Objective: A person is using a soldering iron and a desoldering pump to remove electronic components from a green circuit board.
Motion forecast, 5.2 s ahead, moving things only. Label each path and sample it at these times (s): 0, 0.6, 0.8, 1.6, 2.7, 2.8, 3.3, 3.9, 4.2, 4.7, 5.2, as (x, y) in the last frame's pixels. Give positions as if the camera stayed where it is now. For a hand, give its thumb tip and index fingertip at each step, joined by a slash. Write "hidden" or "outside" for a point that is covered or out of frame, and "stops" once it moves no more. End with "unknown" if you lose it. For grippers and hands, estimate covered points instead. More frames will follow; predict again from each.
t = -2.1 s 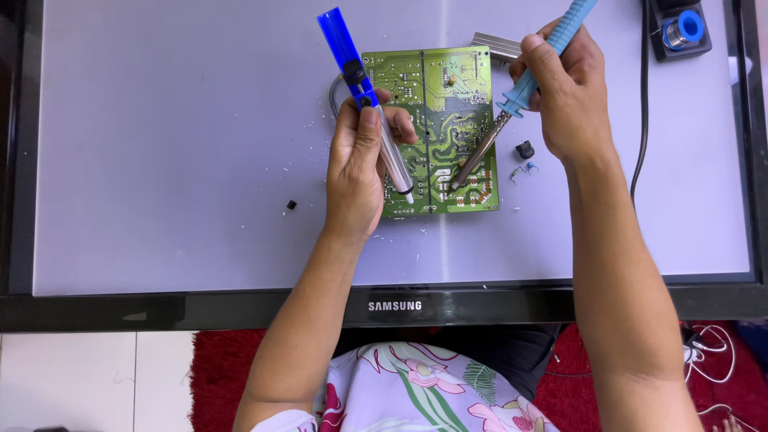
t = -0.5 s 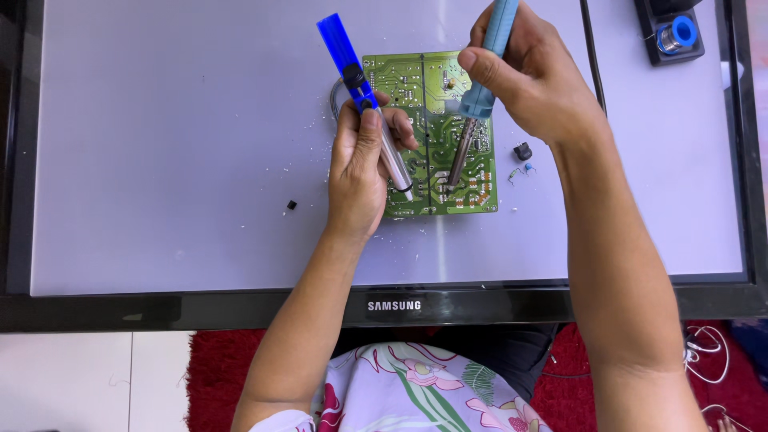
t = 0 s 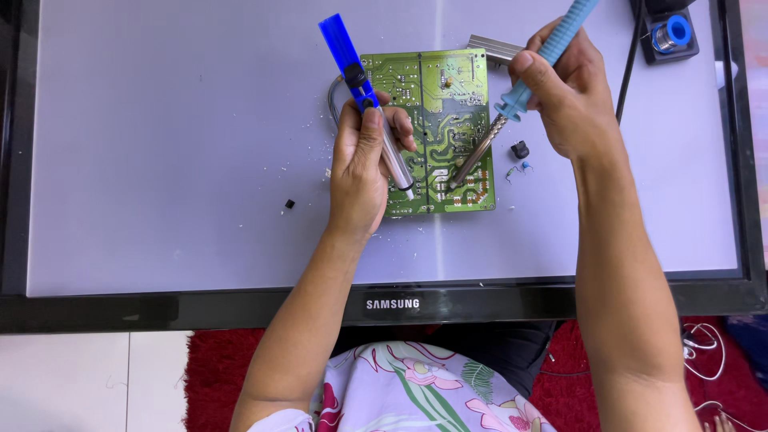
blue and silver desoldering pump: (368, 108) (377, 110) (380, 114) (347, 140) (369, 129) stops
soldering iron with light blue handle: (517, 98) (552, 133) (560, 144) (561, 147) (568, 194) (569, 197) (577, 217) (565, 234) (557, 247) (555, 238) (556, 229)
left hand: (372, 114)/(388, 104) (381, 114)/(395, 107) (386, 117)/(394, 113) (317, 120)/(358, 160) (343, 117)/(379, 131) (346, 117)/(378, 131) (355, 121)/(379, 130) (359, 122)/(381, 131) (362, 122)/(385, 131) (366, 122)/(385, 133) (367, 125)/(386, 135)
right hand: (516, 56)/(531, 57) (573, 94)/(583, 101) (585, 109)/(592, 116) (590, 114)/(594, 121) (604, 173)/(607, 183) (605, 177)/(608, 189) (620, 206)/(619, 216) (606, 233)/(611, 236) (583, 246)/(600, 255) (590, 228)/(602, 244) (592, 214)/(608, 236)

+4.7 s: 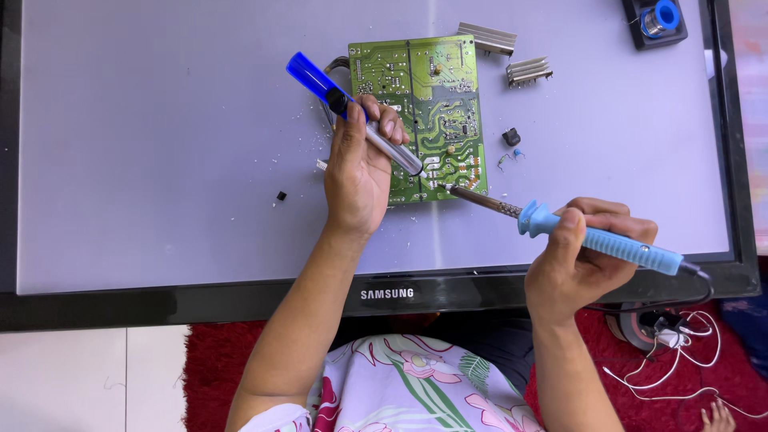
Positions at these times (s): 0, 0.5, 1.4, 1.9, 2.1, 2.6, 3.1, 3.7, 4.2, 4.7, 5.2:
blue and silver desoldering pump: (358, 118) (358, 118) (364, 121) (361, 122) (360, 122) (357, 121) (358, 121) (362, 119) (366, 117) (381, 123) (383, 122)
soldering iron with light blue handle: (545, 222) (546, 213) (553, 128) (535, 101) (513, 88) (479, 75) (490, 81) (534, 106) (534, 112) (540, 112) (536, 107)
left hand: (353, 109)/(373, 120) (354, 112)/(374, 122) (347, 102)/(371, 119) (344, 102)/(369, 117) (343, 101)/(368, 117) (341, 100)/(365, 115) (342, 100)/(367, 117) (347, 102)/(371, 117) (355, 105)/(377, 117) (383, 121)/(403, 121) (385, 121)/(403, 121)
right hand: (579, 211)/(592, 227) (581, 196)/(597, 218) (582, 87)/(592, 101) (548, 57)/(560, 65) (520, 42)/(536, 48) (463, 30)/(477, 47) (477, 35)/(494, 43) (540, 72)/(559, 69) (543, 83)/(564, 75) (549, 76)/(565, 84) (548, 74)/(558, 75)

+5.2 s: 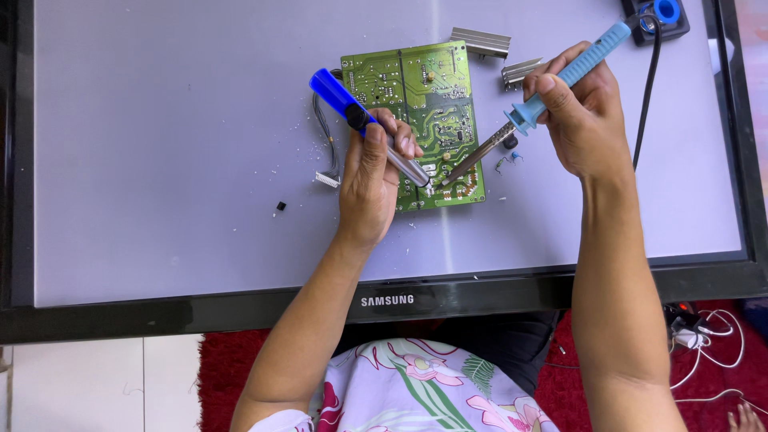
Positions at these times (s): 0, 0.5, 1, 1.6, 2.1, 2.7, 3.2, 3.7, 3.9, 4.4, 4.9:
blue and silver desoldering pump: (373, 132) (376, 132) (375, 133) (378, 135) (380, 136) (379, 135) (382, 136) (394, 139) (410, 153) (297, 135) (273, 114)
soldering iron with light blue handle: (529, 110) (535, 115) (537, 118) (537, 120) (537, 120) (539, 121) (540, 122) (558, 119) (569, 114) (567, 116) (558, 124)
left hand: (375, 131)/(394, 130) (380, 132)/(397, 131) (380, 134)/(397, 134) (384, 136)/(398, 134) (388, 137)/(402, 136) (387, 136)/(401, 136) (394, 138)/(405, 137) (407, 144)/(422, 145) (427, 164)/(439, 164) (218, 158)/(316, 154) (264, 115)/(297, 119)
right hand: (540, 77)/(551, 77) (545, 78)/(556, 85) (548, 82)/(559, 89) (550, 83)/(563, 88) (550, 83)/(563, 90) (551, 83)/(565, 95) (557, 84)/(569, 97) (581, 79)/(593, 94) (596, 75)/(607, 93) (596, 73)/(606, 93) (584, 81)/(595, 100)

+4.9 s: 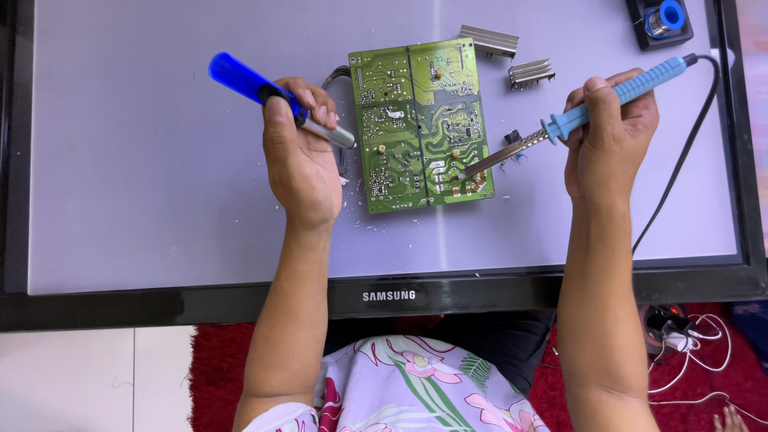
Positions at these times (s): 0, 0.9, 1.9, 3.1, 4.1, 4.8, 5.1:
blue and silver desoldering pump: (286, 103) (302, 106) (332, 125) (332, 115) (334, 115) (337, 115) (342, 115)
soldering iron with light blue handle: (565, 124) (556, 127) (553, 127) (546, 127) (542, 130) (530, 136) (523, 113)
left hand: (276, 104)/(308, 110) (286, 94)/(314, 101) (322, 93)/(342, 112) (323, 95)/(347, 103) (325, 95)/(349, 108) (329, 103)/(354, 107) (334, 106)/(359, 109)
right hand: (593, 82)/(603, 101) (580, 87)/(588, 104) (575, 88)/(582, 102) (570, 89)/(577, 101) (557, 88)/(576, 95) (541, 98)/(566, 102) (530, 68)/(552, 67)

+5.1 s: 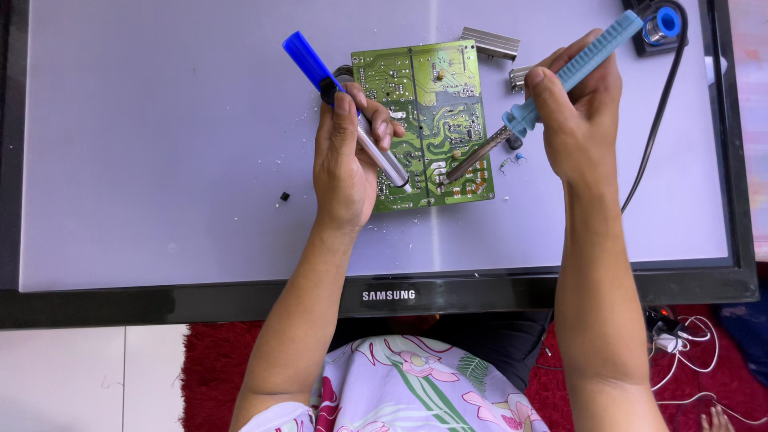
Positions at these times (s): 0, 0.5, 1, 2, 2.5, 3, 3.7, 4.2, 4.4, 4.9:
blue and silver desoldering pump: (349, 113) (354, 113) (360, 112) (377, 117) (370, 115) (359, 111) stops
soldering iron with light blue handle: (527, 114) (540, 118) (546, 135) (545, 134) (494, 83) (437, 75) (429, 79) (466, 86) (483, 91) (562, 141)
left hand: (342, 103)/(366, 106) (352, 103)/(372, 106) (363, 108)/(374, 96) (376, 113)/(391, 104) (372, 112)/(385, 102) (362, 109)/(376, 98) stops
right hand: (535, 70)/(557, 69) (550, 83)/(563, 88) (566, 105)/(578, 112) (557, 103)/(573, 106) (484, 46)/(501, 45) (410, 43)/(423, 43) (403, 52)/(414, 47) (446, 50)/(466, 49) (469, 47)/(486, 50) (591, 112)/(595, 115)

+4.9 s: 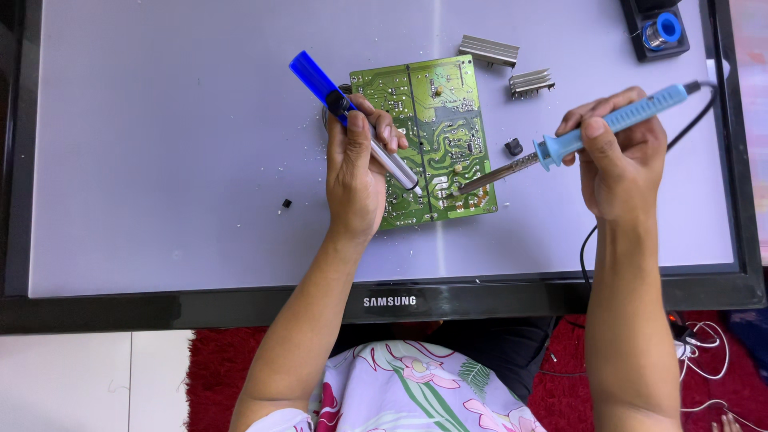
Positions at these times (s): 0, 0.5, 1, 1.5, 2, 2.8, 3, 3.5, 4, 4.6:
blue and silver desoldering pump: (356, 124) (355, 125) (354, 124) (356, 125) (359, 126) (367, 127) (372, 129) (385, 131) (385, 130) (377, 130)
soldering iron with light blue handle: (559, 148) (569, 211) (563, 205) (561, 197) (560, 183) (560, 184) (561, 186) (559, 177) (541, 139) (508, 105)
left hand: (356, 119)/(369, 110) (355, 120)/(368, 112) (354, 120)/(367, 111) (355, 119)/(369, 111) (360, 120)/(374, 110) (369, 123)/(383, 115) (375, 125)/(387, 116) (393, 130)/(405, 126) (394, 130)/(404, 124) (385, 128)/(395, 124)
right hand: (588, 119)/(592, 122) (596, 197)/(606, 199) (588, 191)/(602, 194) (585, 174)/(600, 187) (586, 156)/(601, 166) (587, 158)/(601, 168) (584, 158)/(603, 168) (579, 144)/(600, 156) (552, 106)/(573, 107) (505, 71)/(523, 67)

